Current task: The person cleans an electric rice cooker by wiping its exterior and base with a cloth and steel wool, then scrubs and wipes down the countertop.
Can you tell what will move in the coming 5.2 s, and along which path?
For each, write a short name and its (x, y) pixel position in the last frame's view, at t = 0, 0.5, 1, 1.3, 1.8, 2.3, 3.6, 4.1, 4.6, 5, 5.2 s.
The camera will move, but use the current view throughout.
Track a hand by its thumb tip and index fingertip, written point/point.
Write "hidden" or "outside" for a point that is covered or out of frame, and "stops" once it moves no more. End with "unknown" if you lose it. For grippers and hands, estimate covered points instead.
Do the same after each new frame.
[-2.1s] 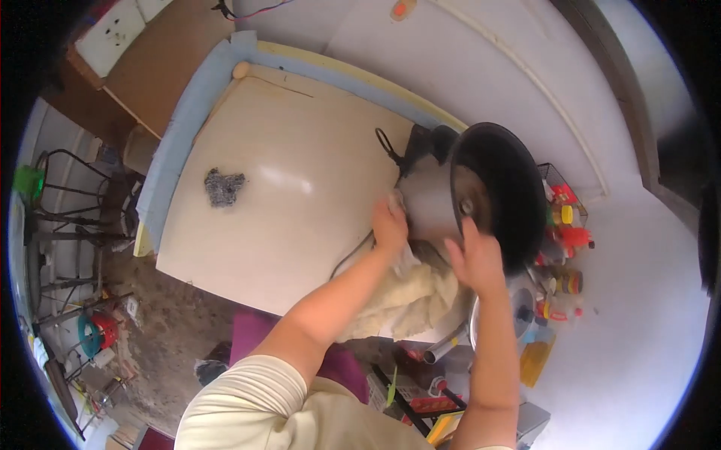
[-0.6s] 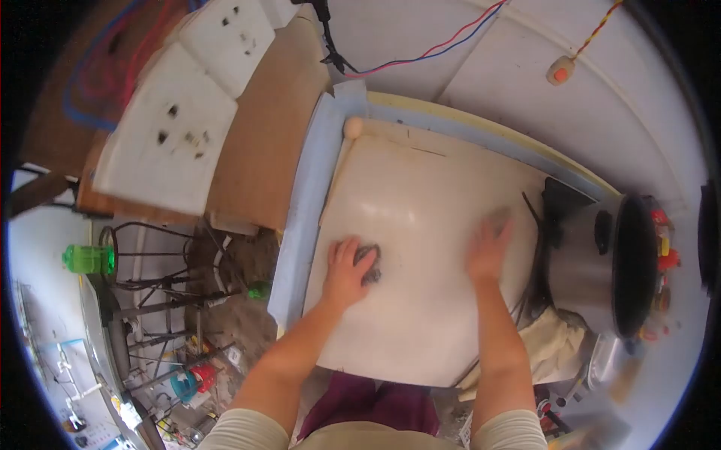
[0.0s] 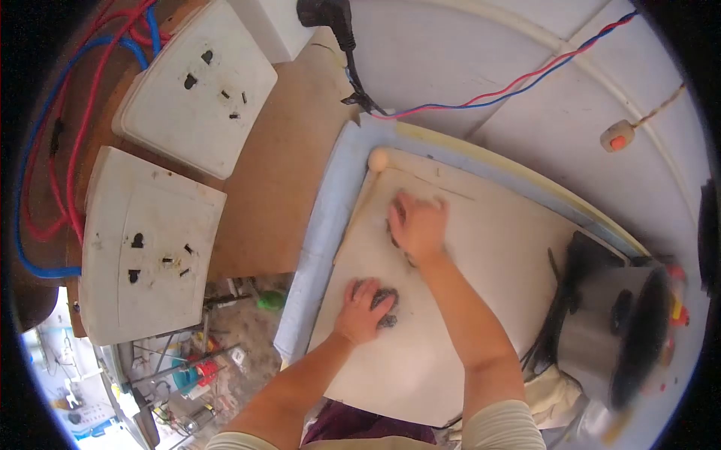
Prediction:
stained grey-white rag: (398, 228) (407, 235) (407, 235) (407, 235) (407, 235) (407, 235) (393, 235) (370, 316) (288, 439) outside outside
brown eggshell: (379, 160) (390, 171) (416, 314) (356, 420) outside hidden hidden hidden hidden hidden hidden
wooden chopstick: (355, 214) (355, 214) (355, 214) hidden hidden hidden (366, 217) (324, 331) outside outside hidden
left hand: (380, 326)/(393, 298) (381, 324)/(393, 298) (381, 327)/(393, 294) (368, 421)/(358, 393) outside outside (350, 261)/(346, 254) (327, 365)/(323, 357) outside outside outside
right hand: (391, 212)/(399, 195) (383, 176)/(390, 164) (444, 302)/(410, 303) (359, 405)/(355, 404) outside outside (398, 265)/(398, 238) (385, 342)/(376, 328) outside/(287, 443) outside outside

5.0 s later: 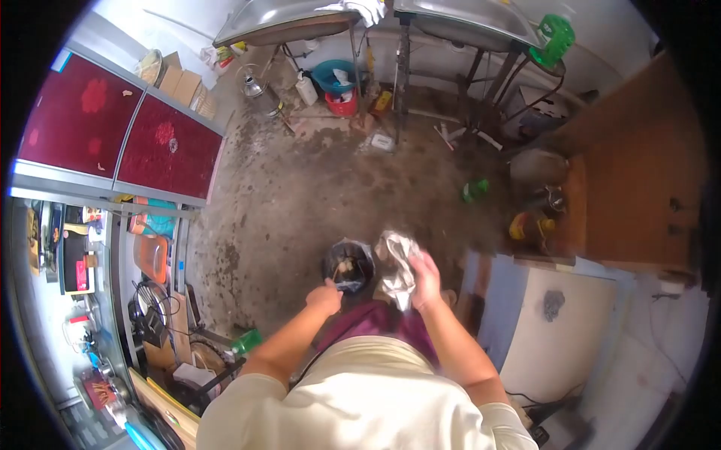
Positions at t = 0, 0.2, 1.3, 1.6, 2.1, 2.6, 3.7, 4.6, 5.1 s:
steel wool scrubber: (552, 304) (552, 304) (578, 331) (591, 352) (604, 310) (613, 289) (623, 302) (625, 302) (616, 335)
stained grey-white rag: (397, 268) (403, 266) (572, 303) stops
left hand: (341, 290)/(331, 287) (378, 259)/(379, 259) (563, 311)/(573, 306) stops
right hand: (411, 257)/(411, 250) (426, 255)/(413, 248) (576, 333)/(585, 334) (593, 347)/(596, 355) (603, 309)/(604, 309) (611, 293)/(617, 292) (623, 308)/(623, 307) (623, 302)/(624, 306) (612, 339)/(616, 338)

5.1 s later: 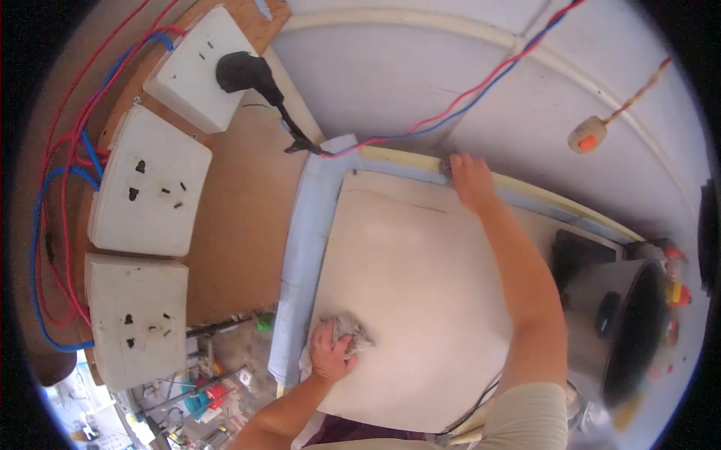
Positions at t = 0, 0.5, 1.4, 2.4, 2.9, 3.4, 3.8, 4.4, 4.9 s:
steel wool scrubber: (449, 168) (393, 160) (355, 160) (400, 160) (478, 178) (455, 302) (449, 316) stops
stained grey-white rag: (345, 335) (345, 335) (345, 333) (344, 335) (346, 334) (341, 334) (396, 290) (483, 208) (345, 208)
left hand: (353, 354)/(349, 337) (355, 355)/(350, 337) (354, 354)/(349, 337) (354, 354)/(349, 337) (353, 354)/(349, 336) (349, 346)/(344, 331) (371, 308)/(378, 283) (317, 255)/(321, 222) (314, 251)/(319, 224)
right hand: (457, 179)/(457, 167) (398, 162)/(399, 149) (369, 148)/(372, 146) (409, 160)/(410, 155) (486, 181)/(485, 160) (441, 318)/(461, 291) (403, 302)/(417, 287) (452, 205)/(477, 196) (340, 240)/(340, 232)

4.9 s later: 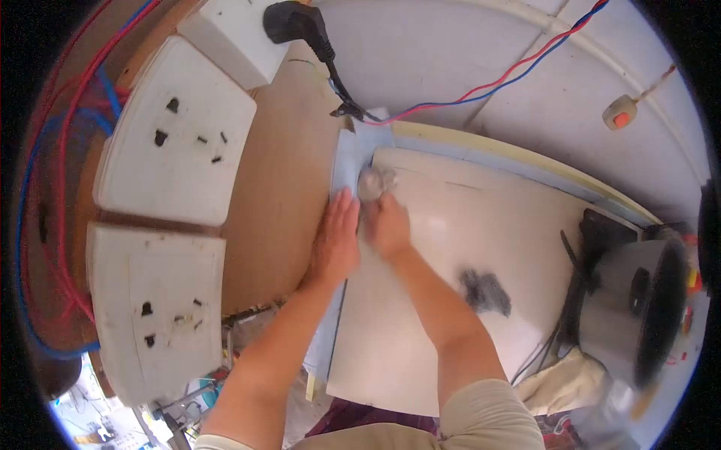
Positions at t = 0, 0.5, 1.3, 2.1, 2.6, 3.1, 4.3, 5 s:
stained grey-white rag: (377, 186) (390, 299) (578, 181) (522, 139) (486, 134) (397, 163) (388, 220) (410, 217)
right hand: (373, 219)/(372, 210) (399, 314)/(394, 305) (571, 180)/(577, 164) (514, 154)/(512, 133) (450, 155)/(472, 132) (387, 192)/(397, 176) (384, 206)/(388, 180) (410, 219)/(412, 204)

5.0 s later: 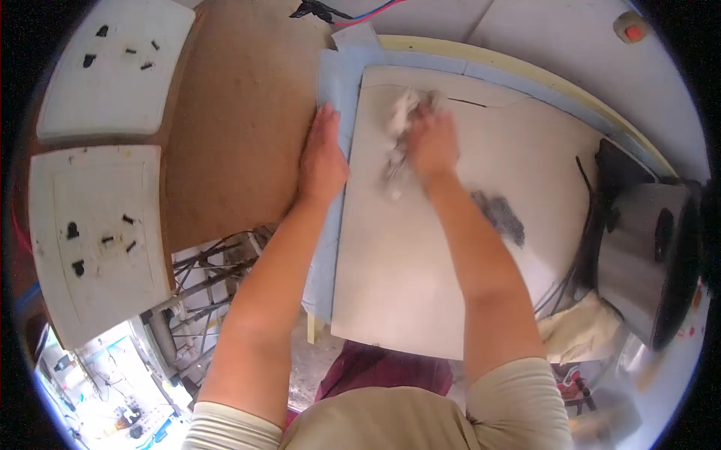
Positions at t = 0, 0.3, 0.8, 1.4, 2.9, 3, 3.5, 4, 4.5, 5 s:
steel wool scrubber: (500, 218) (500, 218) (463, 177) (532, 214) (431, 259) (436, 244) (490, 328) (507, 319) (572, 352) (574, 345)
stained grey-white rag: (409, 135) (358, 258) (368, 250) (447, 126) (373, 241) (376, 222) (375, 283) (408, 281) (508, 244) (488, 297)
left hand: (333, 146)/(336, 115) (352, 156)/(365, 131) (409, 282)/(397, 248) (488, 169)/(489, 125) (383, 290)/(382, 265) (387, 266)/(384, 240) (389, 341)/(391, 322) (425, 344)/(434, 321) (539, 303)/(555, 279) (582, 324)/(578, 299)
right hand: (409, 137)/(410, 122) (364, 280)/(360, 261) (451, 192)/(451, 165) (532, 230)/(536, 208) (434, 272)/(428, 253) (438, 256)/(434, 236) (482, 347)/(491, 331) (503, 343)/(516, 324) (566, 367)/(585, 359) (632, 377)/(644, 364)

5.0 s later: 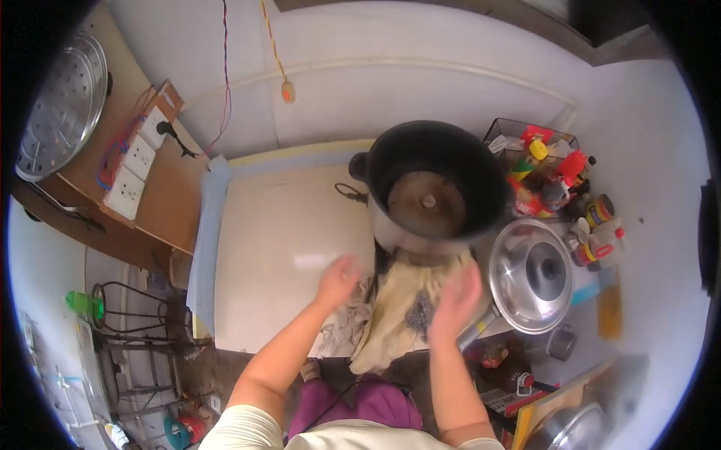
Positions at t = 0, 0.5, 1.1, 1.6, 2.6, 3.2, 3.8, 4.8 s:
silver and black rice cooker: (434, 191) (430, 190) (267, 211) (253, 185) (254, 185) (254, 185) (248, 181) (243, 183)
stained grey-white rag: (345, 324) (345, 324) (345, 324) (345, 324) (340, 290) (257, 273) (167, 265) (167, 265)
black power cord: (374, 287) (374, 287) (374, 287) (374, 287) (252, 305) (235, 300) (252, 301) (159, 279)
left hand: (361, 269)/(354, 256) (380, 216)/(361, 189) (223, 258)/(215, 233) (218, 215)/(210, 218) (247, 299)/(241, 298) (225, 305)/(227, 301) (241, 306)/(245, 301) (156, 295)/(154, 286)
right hand: (449, 279)/(472, 266) (481, 221)/(487, 201) (302, 222)/(308, 201) (285, 243)/(300, 223) (340, 280)/(344, 262) (267, 257)/(279, 239) (221, 216)/(223, 210) (244, 266)/(248, 244)

